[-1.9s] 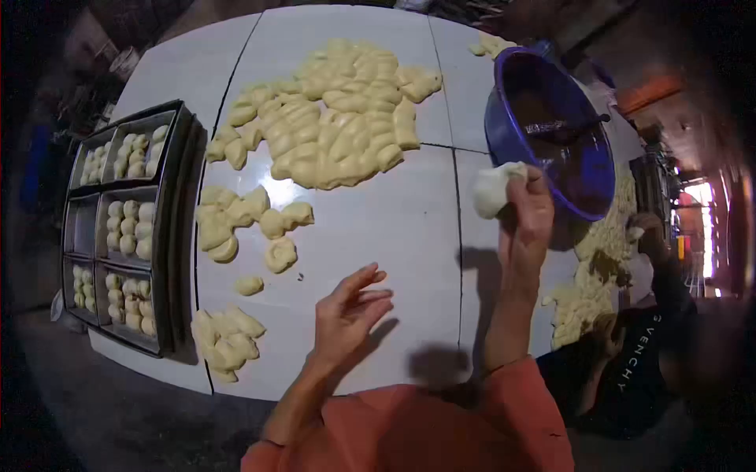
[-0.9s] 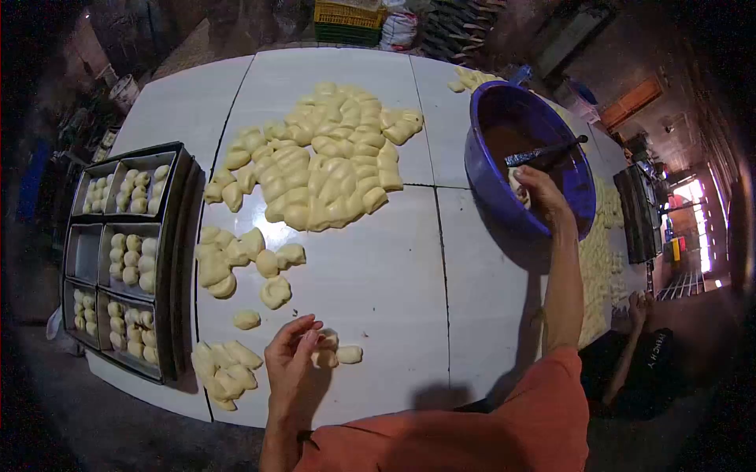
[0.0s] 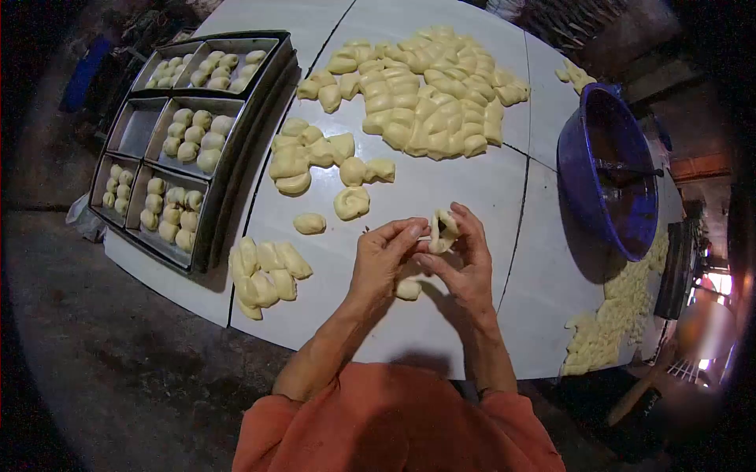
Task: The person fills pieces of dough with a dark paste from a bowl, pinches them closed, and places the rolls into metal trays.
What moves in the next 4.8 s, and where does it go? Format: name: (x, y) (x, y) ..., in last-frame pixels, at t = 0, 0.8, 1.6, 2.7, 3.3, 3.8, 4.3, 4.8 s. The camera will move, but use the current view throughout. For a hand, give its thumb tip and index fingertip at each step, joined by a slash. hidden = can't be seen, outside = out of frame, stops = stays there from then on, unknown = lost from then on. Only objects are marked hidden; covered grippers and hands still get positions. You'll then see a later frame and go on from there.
pale dough piece with dark filling: (442, 231) (431, 253) (411, 236) (413, 257) (415, 271) (414, 273) (406, 271) (420, 284)
small filled dough roll: (391, 266) (391, 266) (391, 266) (391, 266) (391, 266) (395, 267) (395, 273) (389, 287)
left hand: (414, 226)/(424, 222) (424, 236)/(429, 230) (406, 235)/(411, 228) (411, 245)/(418, 241) (377, 285)/(368, 238) (390, 300)/(400, 252) (386, 290)/(399, 260) (378, 304)/(382, 284)
right hand: (426, 254)/(446, 216) (444, 241)/(430, 242) (411, 257)/(415, 242) (418, 259)/(428, 236) (423, 275)/(422, 266) (424, 273)/(422, 264) (404, 298)/(408, 260) (407, 300)/(412, 286)

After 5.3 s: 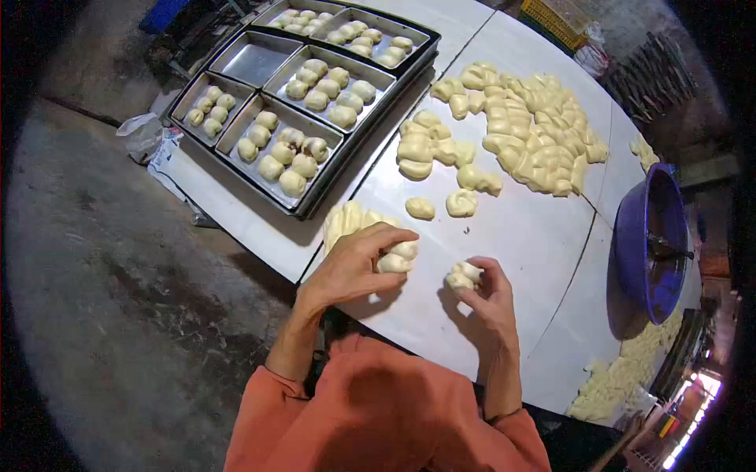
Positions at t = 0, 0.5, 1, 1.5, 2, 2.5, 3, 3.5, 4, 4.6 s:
pale dough piece with dark filling: (469, 273) (438, 255) (448, 269) (474, 273) (467, 288) stops
small filled dough roll: (458, 281) (432, 269) (442, 280) (467, 286) (463, 300) (456, 304) stops
small filled dough roll: (393, 264) (404, 280) (418, 285) (431, 289) stops
small filled dough roll: (404, 250) (410, 263) (419, 266) (428, 268) stops
soft pale dough piece: (488, 183) (488, 183) (488, 183) (488, 183) (488, 183) (488, 183) (488, 185) (521, 254) (515, 249) (503, 256)
left hand: (405, 279)/(413, 239) (403, 298)/(421, 254) (415, 286)/(425, 270) (429, 301)/(444, 260) (426, 300)/(441, 256) (428, 301)/(445, 255) (484, 212)/(489, 176) (504, 237)/(501, 203) (516, 243)/(511, 239) (501, 242)/(499, 239)
right hand: (455, 290)/(466, 264) (430, 286)/(442, 252) (438, 282)/(444, 265) (465, 292)/(475, 270) (464, 303)/(468, 283) (493, 257)/(502, 241) (493, 185)/(498, 179) (531, 250)/(535, 227) (518, 249)/(521, 239) (521, 246)/(512, 233)

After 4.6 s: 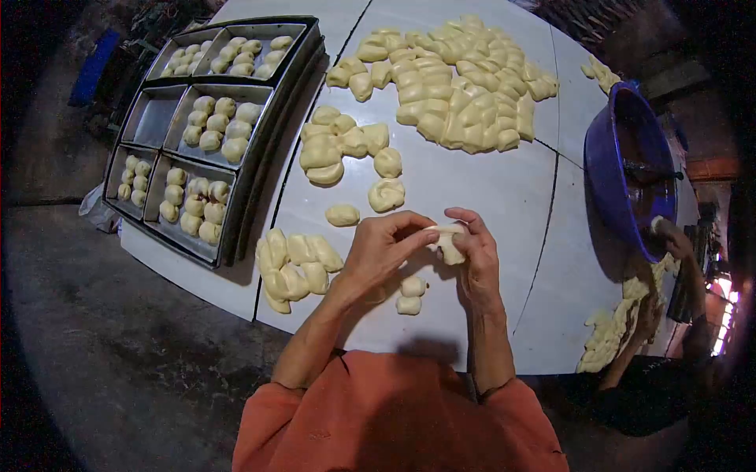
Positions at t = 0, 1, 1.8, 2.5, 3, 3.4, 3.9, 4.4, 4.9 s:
soft pale dough piece: (448, 241) (459, 247) (443, 242) (486, 251) (629, 171) (630, 172) (632, 172) (459, 206) (420, 205)
left hand: (432, 233)/(433, 228) (388, 199)/(386, 180) (430, 246)/(431, 239) (517, 283)/(494, 209) (453, 253)/(454, 226) (445, 263)/(446, 237) (466, 260)/(470, 235) (434, 211)/(451, 213) (401, 213)/(404, 199)
right hand: (458, 231)/(447, 217) (457, 245)/(447, 235) (442, 242)/(443, 236) (516, 243)/(508, 227) (632, 165)/(631, 160) (596, 181)/(591, 173) (647, 157)/(639, 154) (474, 187)/(469, 175) (412, 224)/(415, 205)

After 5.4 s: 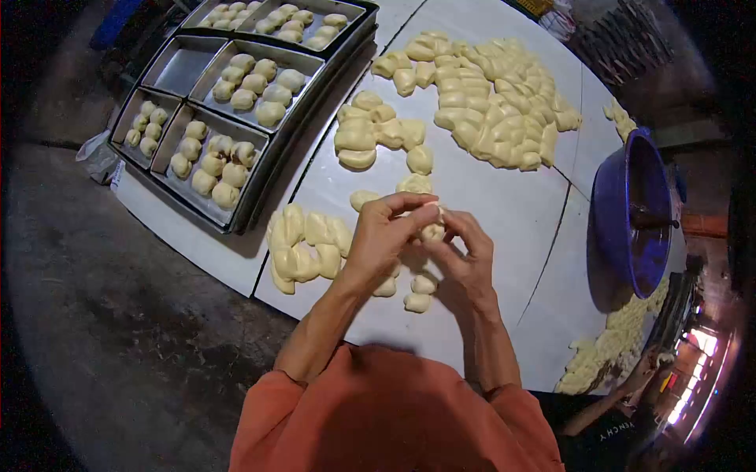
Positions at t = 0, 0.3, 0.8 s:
soft pale dough piece: (432, 225) (430, 222) (422, 237)
left hand: (435, 210)/(435, 202) (431, 218)/(430, 207) (425, 220)/(428, 216)

